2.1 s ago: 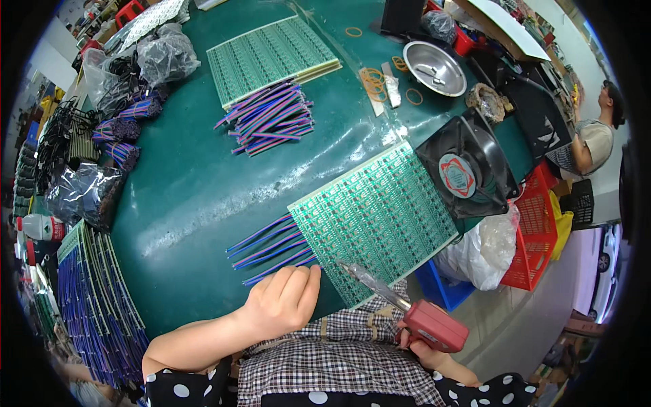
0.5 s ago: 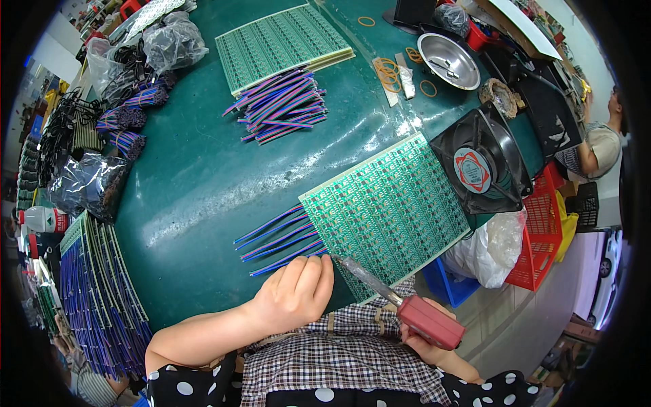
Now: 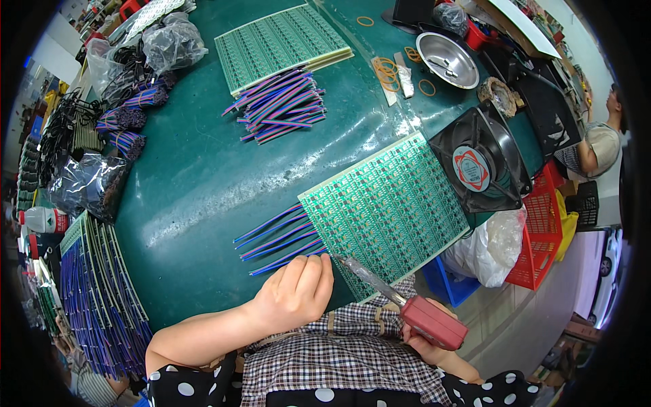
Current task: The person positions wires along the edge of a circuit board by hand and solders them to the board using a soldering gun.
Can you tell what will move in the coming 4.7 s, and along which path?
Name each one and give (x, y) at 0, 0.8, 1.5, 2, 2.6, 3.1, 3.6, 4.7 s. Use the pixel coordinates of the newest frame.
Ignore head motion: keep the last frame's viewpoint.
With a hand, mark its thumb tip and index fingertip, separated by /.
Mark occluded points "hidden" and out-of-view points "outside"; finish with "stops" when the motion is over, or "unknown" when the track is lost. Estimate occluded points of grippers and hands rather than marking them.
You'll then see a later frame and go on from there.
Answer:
red soldering gun: (418, 315) (415, 316) (422, 314) (412, 311) (409, 311) (424, 303) (445, 296) (421, 318)
blue and pink ribbon wire: (325, 254) (327, 255) (326, 254) (325, 253) (326, 254) (326, 253) (296, 275) (296, 275)
left hand: (314, 274)/(322, 258) (314, 273)/(322, 257) (313, 273)/(322, 256) (314, 271)/(320, 258) (316, 275)/(321, 258) (316, 278)/(324, 258) (300, 139)/(306, 123) (315, 281)/(327, 265)
right hand: (396, 339)/(417, 301) (395, 340)/(416, 303) (398, 341)/(415, 306) (396, 340)/(410, 300) (391, 342)/(410, 300) (401, 333)/(412, 303) (432, 325)/(437, 288) (401, 344)/(411, 313)

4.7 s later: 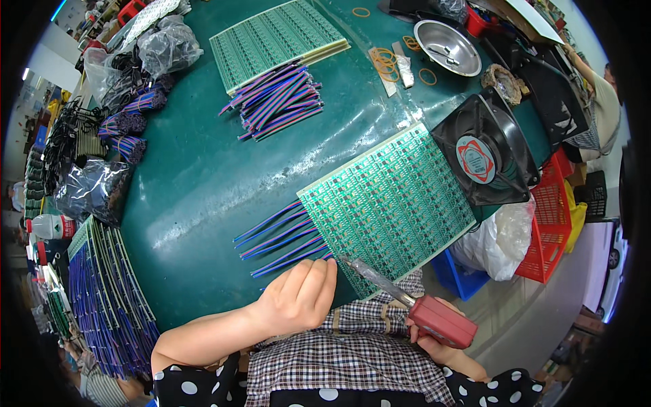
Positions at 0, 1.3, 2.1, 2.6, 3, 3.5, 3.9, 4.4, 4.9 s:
red soldering gun: (427, 314) (428, 315) (427, 315) (450, 298) (453, 300) (453, 302) (451, 299) (450, 307) (433, 324)
blue and pink ribbon wire: (330, 258) (330, 258) (330, 257) (304, 278) stops
blue and pink ribbon wire: hidden hidden hidden hidden hidden (290, 85) (268, 179) (276, 194) (336, 267)
left hand: (317, 279)/(328, 262) (321, 275)/(328, 263) (319, 277)/(329, 263) (286, 120)/(283, 102) (304, 87)/(295, 81) (287, 91)/(288, 85) (264, 174)/(268, 167) (265, 206)/(273, 194) (323, 290)/(334, 271)
right hand: (407, 341)/(417, 309) (404, 344)/(419, 308) (407, 341)/(422, 307) (436, 328)/(442, 290) (438, 329)/(445, 294) (437, 331)/(444, 295) (435, 329)/(443, 293) (428, 338)/(446, 295) (409, 349)/(425, 318)

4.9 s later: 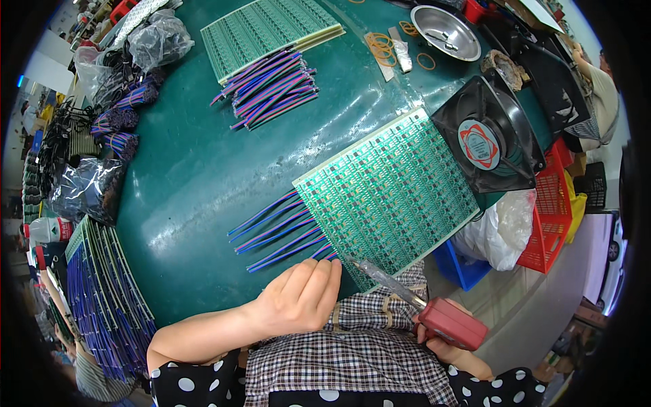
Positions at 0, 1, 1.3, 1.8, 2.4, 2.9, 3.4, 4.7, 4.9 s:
red soldering gun: (436, 315) (434, 315) (429, 314) (428, 316) (438, 313) (434, 282) (438, 276) (429, 285) (426, 282)
left hand: (321, 283)/(332, 262) (321, 279)/(331, 260) (323, 277)/(331, 259) (322, 275)/(329, 260) (329, 270)/(336, 255) (303, 250)/(308, 232) (263, 116)/(266, 104) (224, 168)/(227, 168) (219, 200)/(218, 200)
right hand: (411, 342)/(428, 309) (411, 338)/(427, 302) (407, 340)/(427, 301) (405, 340)/(427, 304) (414, 345)/(430, 305) (418, 309)/(434, 279) (426, 307)/(440, 275) (415, 313)/(428, 285) (411, 317)/(428, 282)

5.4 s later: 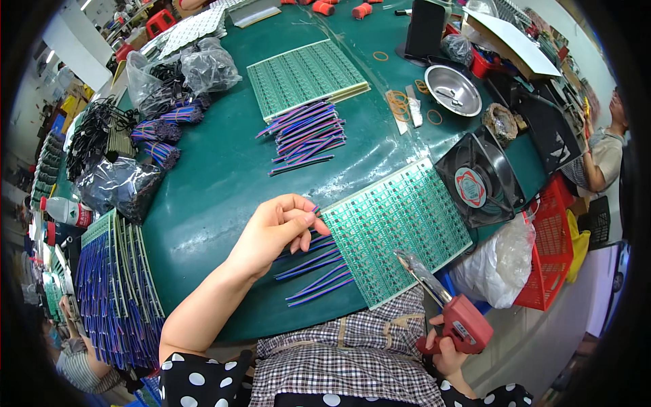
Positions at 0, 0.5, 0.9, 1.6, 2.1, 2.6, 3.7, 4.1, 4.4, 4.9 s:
red soldering gun: (457, 314) (453, 329) (438, 345) (429, 343) (431, 344) (428, 342) (433, 335) (527, 312) (542, 195) (540, 245)
blue and pink ribbon wire: (313, 212) (355, 278) (352, 280) (352, 279) (352, 278) (351, 279) (346, 279) hidden hidden hidden
left hand: (313, 214)/(317, 214) (341, 294)/(349, 280) (336, 301)/(350, 283) (343, 295)/(346, 284) (342, 297)/(350, 282) (340, 298)/(351, 285) (339, 295)/(347, 284) (329, 303)/(350, 282) (332, 302)/(352, 282) (329, 204)/(329, 201)
right hand: (442, 342)/(448, 314) (433, 354)/(436, 328) (412, 367)/(422, 345) (403, 367)/(425, 332) (407, 368)/(426, 332) (406, 368)/(425, 332) (414, 356)/(430, 325) (503, 327)/(522, 298) (530, 206)/(542, 195) (525, 258)/(526, 248)

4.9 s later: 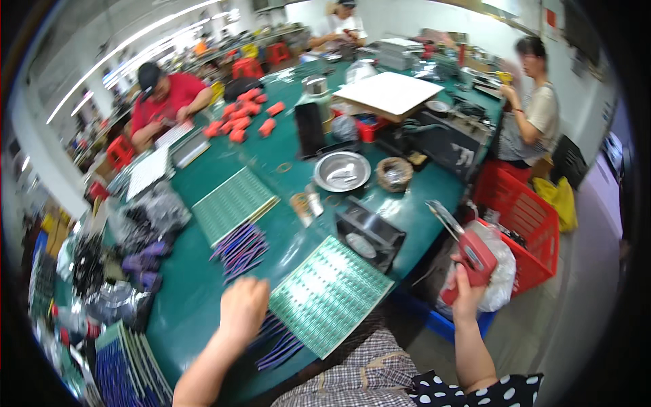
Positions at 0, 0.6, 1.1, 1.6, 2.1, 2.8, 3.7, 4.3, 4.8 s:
red soldering gun: (469, 247) (475, 287) (480, 290) (468, 282) (484, 272) (500, 279) (422, 360) (404, 370) (402, 370)
blue and pink ribbon wire: hidden hidden hidden (238, 269) (241, 277) (248, 270) (310, 353) stops
left hand: (264, 297)/(264, 295) (244, 270)/(244, 271) (249, 265)/(249, 258) (237, 268)/(237, 271) (243, 262)/(247, 260) (256, 275)/(255, 268) (306, 370)/(309, 358) (302, 369)/(305, 353) (302, 368)/(306, 353)
right hand: (458, 267)/(456, 258) (460, 306)/(463, 295) (466, 307)/(470, 296) (455, 300)/(458, 289) (473, 291)/(478, 278) (485, 299)/(493, 284) (411, 386)/(412, 360) (397, 394)/(402, 361) (396, 394)/(399, 360)

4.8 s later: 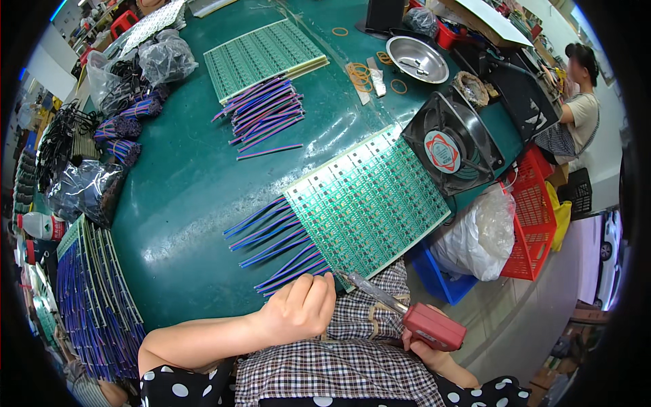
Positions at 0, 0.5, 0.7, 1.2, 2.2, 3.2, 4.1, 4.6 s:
red soldering gun: (419, 319) (415, 320) (419, 322) (421, 324) (428, 318) (427, 304) (424, 315) (422, 327)
blue and pink ribbon wire: (270, 152) (270, 152) (270, 152) (270, 152) (270, 152) (283, 151) (313, 231) (334, 281)
left hand: (314, 295)/(325, 275) (316, 295)/(325, 276) (316, 293)/(326, 277) (315, 292)/(323, 278) (322, 290)/(326, 278) (278, 158)/(277, 153) (312, 310)/(323, 291) (317, 301)/(329, 284)
right hand: (406, 347)/(418, 306) (403, 347)/(413, 309) (405, 346)/(417, 310) (401, 349)/(412, 314) (404, 344)/(416, 313) (412, 324)/(417, 307) (407, 338)/(421, 314) (407, 353)/(419, 314)

